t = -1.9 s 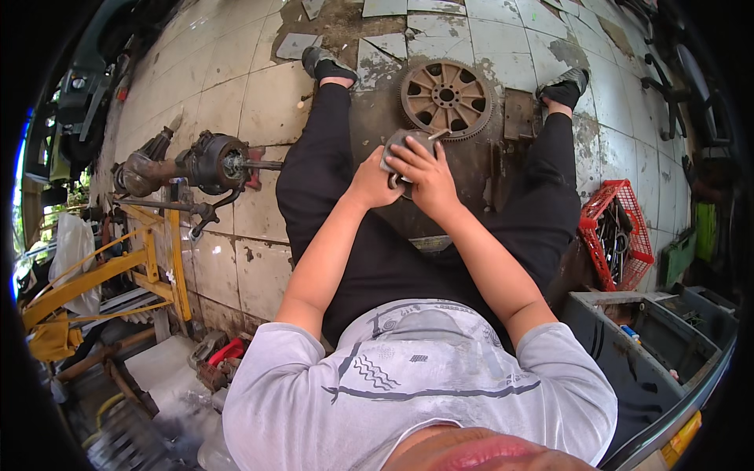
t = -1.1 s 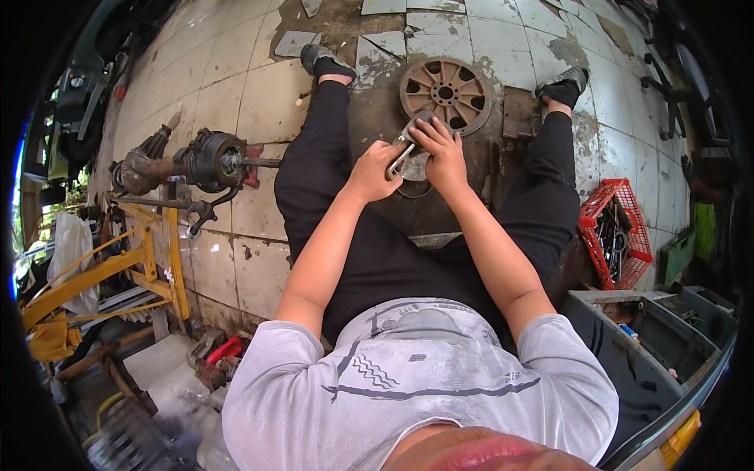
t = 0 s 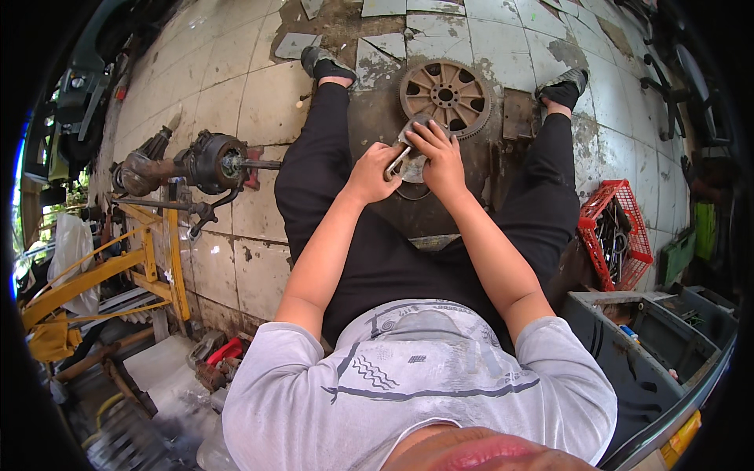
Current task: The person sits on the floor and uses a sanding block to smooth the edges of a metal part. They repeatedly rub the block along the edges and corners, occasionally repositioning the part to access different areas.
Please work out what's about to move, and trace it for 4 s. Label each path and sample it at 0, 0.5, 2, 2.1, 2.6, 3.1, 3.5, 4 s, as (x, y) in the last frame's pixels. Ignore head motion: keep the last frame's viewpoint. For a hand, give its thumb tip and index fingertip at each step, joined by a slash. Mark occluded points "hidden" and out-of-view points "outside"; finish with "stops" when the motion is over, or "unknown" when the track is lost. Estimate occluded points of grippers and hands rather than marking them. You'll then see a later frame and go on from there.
grey sanding pad: (416, 131) (410, 143) (399, 148) (407, 134) (413, 133) (404, 141) (409, 133) (415, 135)
right hand: (428, 154)/(407, 133) (421, 172)/(394, 151) (406, 177)/(380, 162) (416, 160)/(394, 141) (426, 163)/(400, 143) (414, 170)/(388, 154) (419, 159)/(396, 140) (426, 163)/(404, 143)

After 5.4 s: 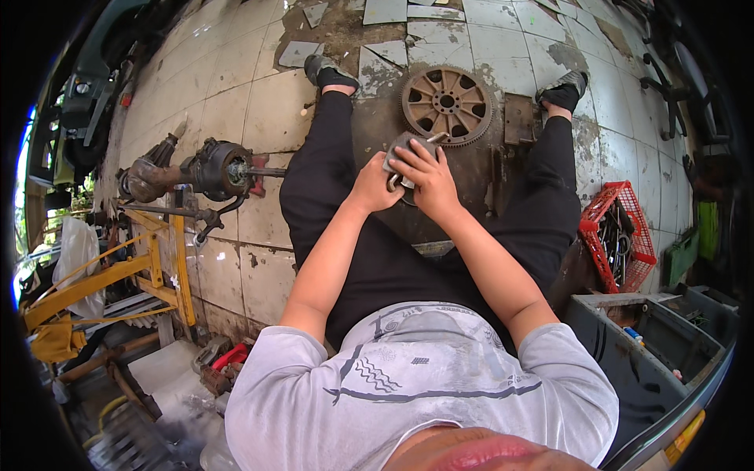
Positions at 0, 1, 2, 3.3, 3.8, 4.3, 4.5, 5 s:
right hand: (416, 178)/(392, 163) (417, 182)/(392, 165) (424, 172)/(399, 155) (426, 171)/(399, 154) (425, 175)/(399, 159) (424, 168)/(399, 149) (424, 174)/(398, 156) (428, 164)/(404, 144)

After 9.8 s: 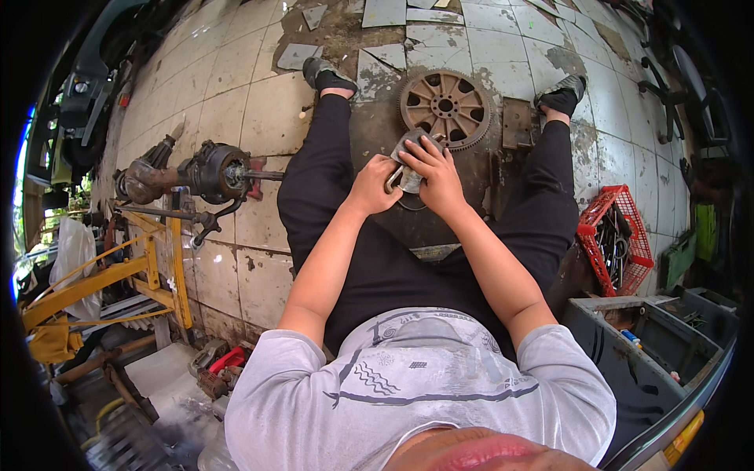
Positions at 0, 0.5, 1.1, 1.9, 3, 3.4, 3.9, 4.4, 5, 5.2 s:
grey sanding pad: (413, 145) (411, 146) (413, 143) (410, 146) (412, 149) (415, 142) (408, 155) (426, 137) (422, 137) (401, 162)
left hand: (397, 188)/(397, 173) (398, 188)/(399, 172) (399, 189)/(402, 165) (398, 189)/(402, 162) (397, 192)/(402, 160) (395, 190)/(404, 163) (393, 193)/(406, 158) (396, 190)/(402, 166) (398, 188)/(401, 163) (395, 191)/(396, 168)
right hand: (427, 174)/(399, 154) (422, 177)/(396, 158) (420, 177)/(399, 157) (418, 175)/(396, 156) (418, 185)/(395, 168) (430, 170)/(404, 149) (423, 185)/(394, 168) (433, 165)/(411, 144) (431, 161)/(411, 141) (416, 188)/(388, 173)

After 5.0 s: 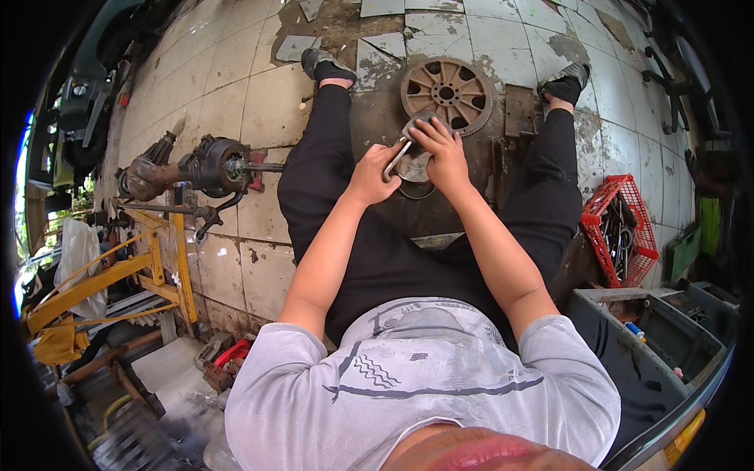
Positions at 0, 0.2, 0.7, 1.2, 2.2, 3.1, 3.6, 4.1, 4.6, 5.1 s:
grey sanding pad: (422, 126) (401, 151) (422, 128) (407, 143) (418, 128) (398, 148) (408, 142) (404, 141) (389, 163) (410, 133)
right hand: (432, 151)/(411, 130) (417, 178)/(388, 163) (430, 159)/(406, 139) (419, 173)/(392, 156) (431, 153)/(407, 131) (414, 175)/(385, 160) (415, 170)/(392, 153) (417, 167)/(392, 150) (408, 186)/(377, 179) (427, 161)/(398, 140)

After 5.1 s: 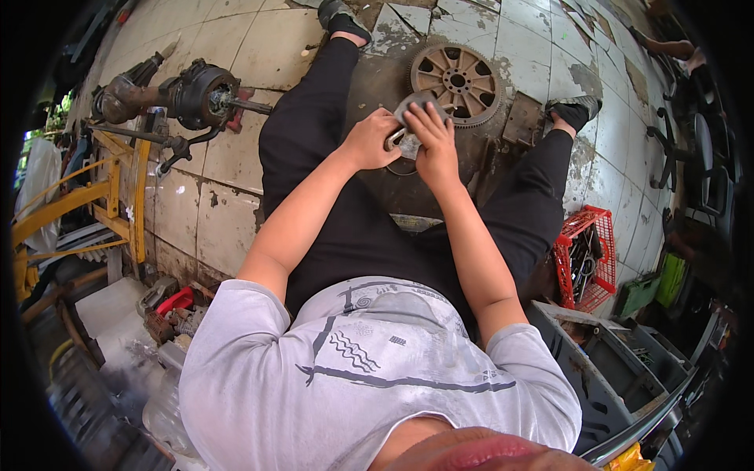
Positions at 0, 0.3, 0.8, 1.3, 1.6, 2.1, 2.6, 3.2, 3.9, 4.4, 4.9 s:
grey sanding pad: (417, 108) (415, 113) (399, 126) (417, 110) (420, 108) (394, 132) (416, 110) (419, 107) (404, 118) (412, 109) (392, 132)
right hand: (426, 141)/(403, 113) (423, 144)/(400, 121) (403, 156)/(385, 137) (412, 143)/(396, 122) (419, 138)/(402, 116) (406, 157)/(382, 140) (417, 144)/(397, 122) (421, 141)/(404, 117) (408, 149)/(388, 130) (412, 139)/(398, 115) (402, 158)/(378, 138)

